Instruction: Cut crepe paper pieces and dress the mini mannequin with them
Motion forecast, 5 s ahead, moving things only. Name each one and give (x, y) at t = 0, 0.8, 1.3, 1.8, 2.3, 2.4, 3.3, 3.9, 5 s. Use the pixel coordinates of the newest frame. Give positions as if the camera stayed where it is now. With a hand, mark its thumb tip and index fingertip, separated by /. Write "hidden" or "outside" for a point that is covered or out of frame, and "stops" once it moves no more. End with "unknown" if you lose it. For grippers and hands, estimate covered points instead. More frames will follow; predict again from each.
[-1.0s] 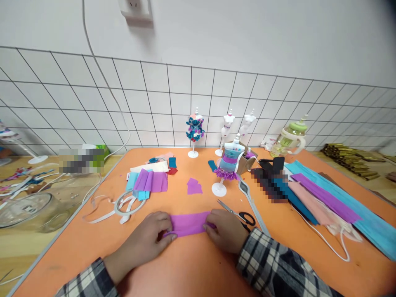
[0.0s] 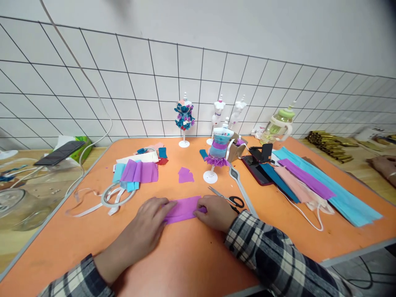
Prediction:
purple crepe paper strip: (183, 210) (183, 206) (178, 205) (179, 206) (180, 208) (181, 207) (178, 205) (177, 202) (184, 202)
left hand: (161, 220)/(175, 208) (184, 250)/(190, 220) (186, 251)/(191, 221) unknown
right hand: (197, 213)/(200, 212) (192, 235)/(190, 216) (201, 224)/(198, 205) (198, 217)/(205, 212) (195, 226)/(193, 218) (194, 225)/(192, 216) (194, 207)/(195, 209) (195, 205)/(192, 203) (205, 220)/(202, 199)

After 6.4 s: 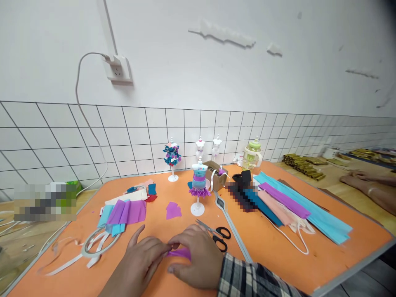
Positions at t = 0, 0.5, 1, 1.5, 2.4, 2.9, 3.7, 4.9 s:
purple crepe paper strip: (180, 253) (202, 253) (203, 243) (151, 275) (128, 243) (134, 242) (131, 243) (133, 245)
mini mannequin in blue and purple dress: (199, 180) (199, 180) (200, 179) (139, 213) (126, 222) (132, 219) (119, 220) (116, 223)
white mannequin stand: (197, 208) (197, 208) (197, 207) (128, 272) (131, 282) (129, 282) (120, 295) outside
left hand: (163, 254)/(171, 252) (185, 224)/(186, 218) (205, 185)/(203, 180) (149, 217)/(151, 208) (135, 248)/(141, 204) (138, 240)/(145, 207) (110, 243)/(129, 220) (101, 248)/(124, 232)
right hand: (172, 268)/(171, 244) (194, 236)/(189, 237) (206, 248)/(207, 242) (145, 286)/(162, 240) (139, 242)/(145, 231) (142, 237)/(148, 226) (143, 239)/(141, 238) (140, 232)/(142, 231)

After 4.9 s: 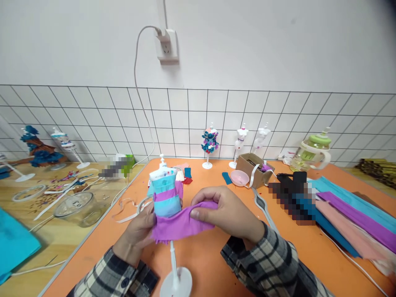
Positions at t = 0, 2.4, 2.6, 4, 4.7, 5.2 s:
purple crepe paper strip: (181, 224) (164, 278) (177, 230) (176, 218) (166, 238) (168, 237)
mini mannequin in blue and purple dress: (166, 198) (177, 239) (177, 214) (176, 199) (173, 211) (176, 212)
white mannequin stand: (176, 280) hidden (175, 257) (172, 273) (144, 288) (153, 279)
right hand: (189, 213)/(190, 212) (169, 280)/(168, 242) (173, 242)/(176, 216) (180, 221)/(185, 210) (187, 222)/(171, 226) (180, 229)/(177, 232)

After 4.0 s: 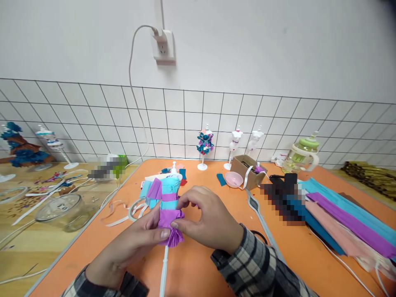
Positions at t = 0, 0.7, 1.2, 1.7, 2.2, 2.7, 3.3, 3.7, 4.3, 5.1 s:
purple crepe paper strip: (170, 220) (158, 241) (161, 240) (165, 230) (171, 233) (167, 225) (170, 206) (196, 195) (201, 196) (193, 207)
mini mannequin in blue and purple dress: (170, 200) (166, 212) (169, 214) (171, 210) (176, 210) (172, 206) (168, 190) (194, 181) (202, 182) (186, 191)
white mannequin stand: (164, 276) (133, 293) (143, 283) (145, 291) (154, 284) (155, 276) (171, 255) (198, 244) (198, 236) (196, 245)
left hand: (166, 231)/(176, 215) (163, 235)/(173, 223) (164, 247)/(175, 227) (162, 238)/(174, 224) (179, 248)/(183, 224) (179, 239)/(183, 211) (175, 198)/(180, 196) (185, 196)/(198, 173) (193, 196)/(207, 174) (194, 213)/(201, 165)
right hand: (173, 223)/(179, 211) (181, 224)/(164, 228) (173, 231)/(170, 234) (177, 226)/(173, 227) (185, 221)/(179, 204) (183, 218)/(181, 202) (183, 252)/(176, 248) (195, 235)/(190, 241) (197, 231)/(196, 230) (195, 238)/(192, 239)

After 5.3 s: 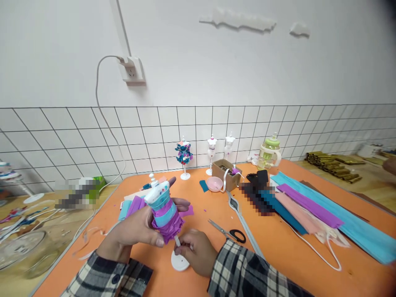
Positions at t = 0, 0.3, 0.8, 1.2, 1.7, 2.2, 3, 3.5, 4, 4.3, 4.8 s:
purple crepe paper strip: (170, 226) (167, 222) (143, 199) (136, 210) (137, 213) (141, 212) (146, 214) (151, 220) (145, 224) (158, 209) (155, 223)
mini mannequin in blue and purple dress: (164, 210) (160, 206) (140, 191) (133, 208) (134, 212) (136, 212) (141, 214) (146, 217) (137, 212) (154, 195) (149, 209)
white mannequin stand: (179, 258) (178, 260) (177, 257) (158, 240) (156, 226) (157, 226) (161, 225) (162, 230) (173, 262) (170, 243) (166, 257)
left hand: (165, 243)/(178, 183) (164, 228)/(175, 179) (131, 190)/(150, 178) (118, 209)/(135, 197) (121, 211)/(139, 196) (122, 210)/(141, 199) (127, 210)/(146, 202) (138, 209)/(153, 212) (125, 220)/(146, 198) (147, 218)/(154, 197) (146, 225)/(148, 206)
right hand: (177, 250)/(173, 253) (176, 252)/(172, 257) (174, 263)/(167, 253) (159, 246)/(165, 258) (167, 232)/(169, 238) (173, 234)/(171, 241) (175, 232)/(176, 241) (171, 241)/(173, 247) (158, 247)/(160, 251) (163, 230)/(161, 231) (158, 241)/(156, 246)

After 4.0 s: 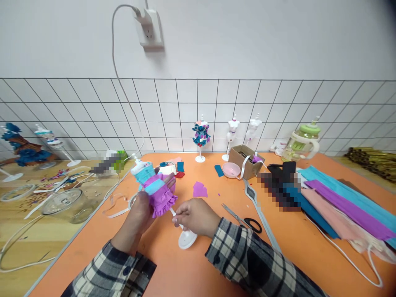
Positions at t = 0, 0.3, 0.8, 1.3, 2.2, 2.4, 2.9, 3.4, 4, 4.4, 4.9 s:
purple crepe paper strip: (161, 198) (174, 186) (170, 199) (177, 193) (189, 220) (188, 219) (192, 213) stops
mini mannequin in blue and purple dress: (153, 186) (170, 172) (165, 185) (178, 180) (198, 212) (196, 213) (199, 209) stops
white mannequin stand: (186, 236) (184, 219) (180, 230) (166, 250) (145, 246) (147, 245) (147, 229) (148, 223) stops
left hand: (143, 192)/(163, 174) (164, 193)/(170, 174) (163, 199)/(164, 182) (168, 199)/(174, 206) (185, 223)/(183, 225) (183, 221)/(179, 209) (188, 221)/(190, 225) (189, 228)/(189, 222) (185, 220)/(189, 219) (192, 220)/(195, 218) (191, 219)/(193, 218)
right hand: (173, 220)/(174, 224) (177, 206)/(176, 207) (173, 216)/(170, 219) (166, 222)/(162, 231) (195, 224)/(196, 227) (194, 224)/(197, 225) (197, 220)/(198, 222) (197, 220)/(198, 219) (198, 218)/(198, 216) (197, 218)/(197, 213) (196, 218)/(199, 218)

